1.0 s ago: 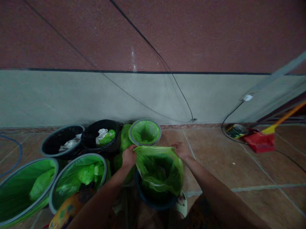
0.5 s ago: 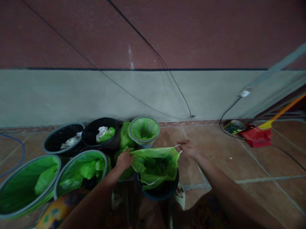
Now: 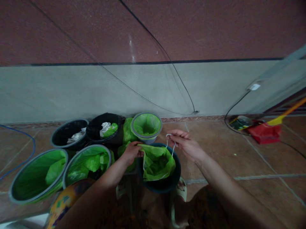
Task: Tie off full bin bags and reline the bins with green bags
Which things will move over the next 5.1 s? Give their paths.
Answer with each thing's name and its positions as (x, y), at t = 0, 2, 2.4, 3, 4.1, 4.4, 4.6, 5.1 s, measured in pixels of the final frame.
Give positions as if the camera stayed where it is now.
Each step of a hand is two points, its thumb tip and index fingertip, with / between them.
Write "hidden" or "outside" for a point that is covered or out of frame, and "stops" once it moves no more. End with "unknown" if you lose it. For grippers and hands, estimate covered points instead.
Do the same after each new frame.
left hand: (143, 148)/(144, 145) (164, 163)/(168, 166) (159, 151)/(160, 161) (152, 156)/(156, 158) (151, 153)/(153, 155) (149, 154)/(149, 158) (151, 149)/(149, 154) (160, 155)/(156, 155)
right hand: (166, 139)/(163, 137) (156, 142)/(152, 139) (157, 137)/(156, 139) (159, 157)/(159, 160) (158, 149)/(156, 152) (167, 151)/(166, 153) (161, 147)/(160, 150) (149, 147)/(155, 155)

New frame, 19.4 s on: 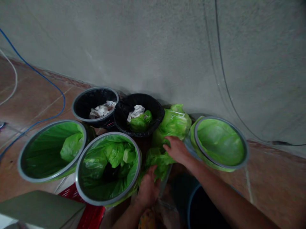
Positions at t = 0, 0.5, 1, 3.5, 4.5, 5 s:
empty green bin bag: (160, 159) (200, 178) hidden hidden hidden hidden
left hand: (159, 181)/(157, 166) (159, 178)/(157, 162) (181, 178)/(179, 163) unknown

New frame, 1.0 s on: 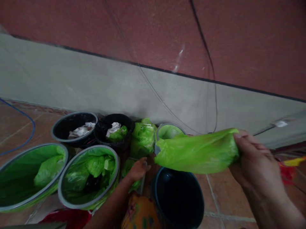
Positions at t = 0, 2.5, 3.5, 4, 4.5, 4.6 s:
empty green bin bag: (198, 153) outside hidden hidden hidden hidden

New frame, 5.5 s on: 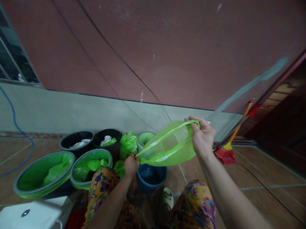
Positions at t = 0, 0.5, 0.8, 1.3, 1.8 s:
empty green bin bag: (168, 145) (165, 155) (167, 157) (161, 153) (160, 183)
left hand: (136, 158)/(137, 157) (131, 151)/(130, 153) (129, 144)/(130, 144) (121, 168)/(127, 163) (145, 179)/(147, 157)
right hand: (190, 122)/(188, 119) (198, 138)/(195, 137) (198, 139)/(199, 139) (196, 171)/(191, 171) (156, 170)/(150, 169)

